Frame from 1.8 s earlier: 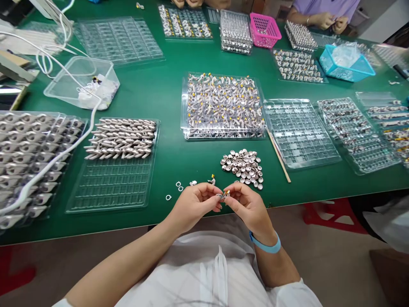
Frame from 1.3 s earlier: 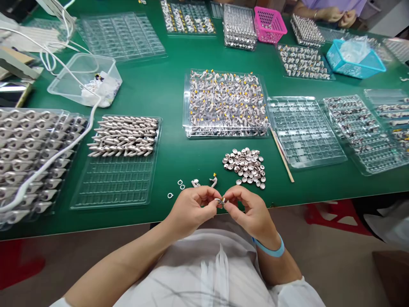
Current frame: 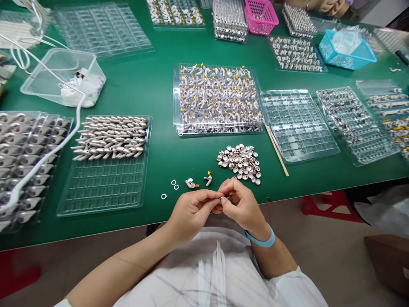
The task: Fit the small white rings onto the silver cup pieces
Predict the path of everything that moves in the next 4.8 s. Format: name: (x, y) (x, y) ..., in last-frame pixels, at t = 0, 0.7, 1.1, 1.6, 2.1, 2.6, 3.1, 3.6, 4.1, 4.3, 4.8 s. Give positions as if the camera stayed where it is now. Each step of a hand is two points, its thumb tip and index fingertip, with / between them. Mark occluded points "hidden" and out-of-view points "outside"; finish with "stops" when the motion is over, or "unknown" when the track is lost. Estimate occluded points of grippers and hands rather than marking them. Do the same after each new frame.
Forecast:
left hand: (221, 200)/(227, 201) (219, 195)/(220, 195) (218, 194)/(220, 196) (219, 200)/(222, 204) (218, 199)/(218, 190) (219, 197)/(220, 190) (217, 194)/(222, 190) (224, 194)/(227, 187) (222, 195)/(224, 190) stops
right hand: (221, 201)/(222, 196) (228, 197)/(225, 190) (223, 201)/(221, 195) (229, 197)/(224, 192) (223, 199)/(217, 191) (225, 196)/(223, 194) (224, 201)/(221, 197) (233, 195)/(227, 191) (231, 197)/(225, 194) (232, 193)/(228, 192) (230, 198)/(225, 199)

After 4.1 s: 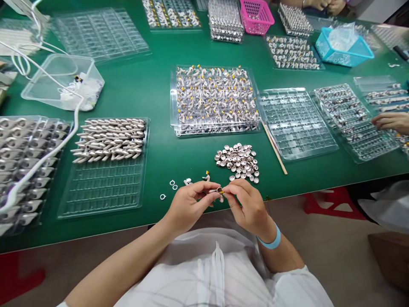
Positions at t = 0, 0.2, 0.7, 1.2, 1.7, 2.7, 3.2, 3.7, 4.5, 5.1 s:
silver cup piece with yellow tab: (220, 194) (221, 193) (219, 196) (220, 198) (221, 206) (216, 195) (217, 192) (218, 189) (216, 187) (221, 189)
left hand: (220, 194)/(222, 189) (220, 194)/(221, 189) (219, 194)/(221, 191) (220, 198)/(224, 194) (222, 205)/(226, 203) (215, 193)/(221, 191) unknown
right hand: (228, 196)/(223, 193) (230, 192)/(225, 191) (227, 197)/(222, 197) (226, 197)/(223, 200) (222, 200)/(225, 202) (219, 192)/(221, 197) unknown

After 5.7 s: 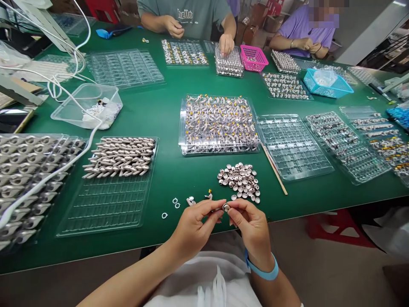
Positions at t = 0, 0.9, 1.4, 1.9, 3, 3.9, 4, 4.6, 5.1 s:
silver cup piece with yellow tab: (226, 208) (221, 216) (221, 219) (225, 218) (223, 217) (221, 219) stops
left hand: (222, 212)/(228, 203) (221, 214)/(221, 222) (225, 216)/(218, 225) (227, 215)/(220, 222) (214, 220)/(226, 217) (213, 222)/(224, 218) (213, 223)/(224, 219) stops
right hand: (229, 210)/(226, 206) (226, 220)/(220, 213) (226, 224)/(219, 215) (227, 221)/(223, 215) (226, 220)/(222, 213) (224, 225)/(223, 215) (224, 226)/(223, 216) (224, 226)/(220, 217) (223, 224)/(218, 216)

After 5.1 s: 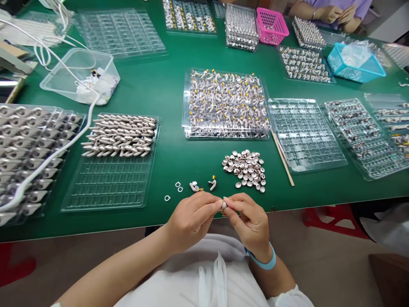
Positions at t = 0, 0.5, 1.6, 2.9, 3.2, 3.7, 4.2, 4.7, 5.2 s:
left hand: (215, 209)/(226, 207) (217, 205)/(225, 200) (215, 205)/(230, 198) (213, 208)/(226, 206) (214, 205)/(229, 201) (215, 203)/(229, 197) (214, 207)/(229, 201) (213, 205)/(226, 201) (213, 202)/(225, 200)
right hand: (227, 211)/(223, 203) (228, 209)/(222, 201) (226, 206)/(219, 207) (224, 208)/(217, 205) (225, 205)/(216, 200) (225, 204)/(217, 192) (224, 206)/(217, 200) (222, 206)/(215, 204) (223, 205)/(216, 198)

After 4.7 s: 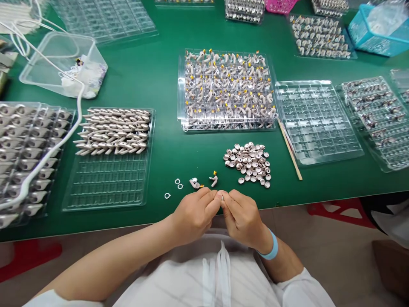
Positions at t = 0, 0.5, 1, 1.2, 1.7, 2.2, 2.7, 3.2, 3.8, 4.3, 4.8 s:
silver cup piece with yellow tab: (222, 198) (223, 197) (225, 202) stops
left hand: (213, 204)/(228, 200) (214, 201)/(226, 199) (217, 205)/(225, 204) (216, 205)/(224, 204) (216, 207)/(225, 205) (211, 213)/(225, 206) (211, 217)/(226, 210) (214, 210)/(225, 205) (215, 212)/(227, 207) (214, 212)/(227, 210) (215, 209)/(231, 201)
right hand: (224, 204)/(217, 202) (224, 203)/(217, 197) (228, 209)/(222, 193) (228, 210)/(222, 194) (229, 209)/(220, 194) (228, 210)/(223, 200) (227, 211)/(222, 202) (228, 210)/(222, 201) (230, 211)/(223, 199) (230, 212)/(226, 199) (228, 211)/(222, 200)

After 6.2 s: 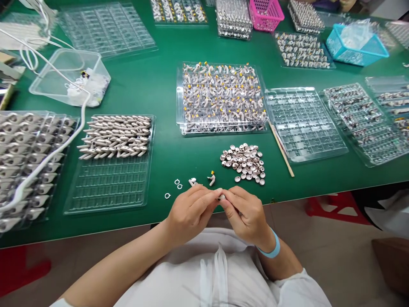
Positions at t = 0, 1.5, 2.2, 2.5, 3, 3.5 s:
silver cup piece with yellow tab: (221, 197) (219, 197) (124, 172) (75, 161) (81, 160) (83, 159)
left hand: (216, 201)/(225, 195) (210, 200)/(222, 199) (121, 174)/(128, 171) (74, 166)/(72, 161) (79, 167)/(81, 167) (78, 164)/(83, 168)
right hand: (225, 202)/(216, 197) (220, 201)/(214, 200) (237, 196)/(230, 181) (234, 190)/(229, 178) (233, 189)/(227, 179) (232, 190)/(226, 181)

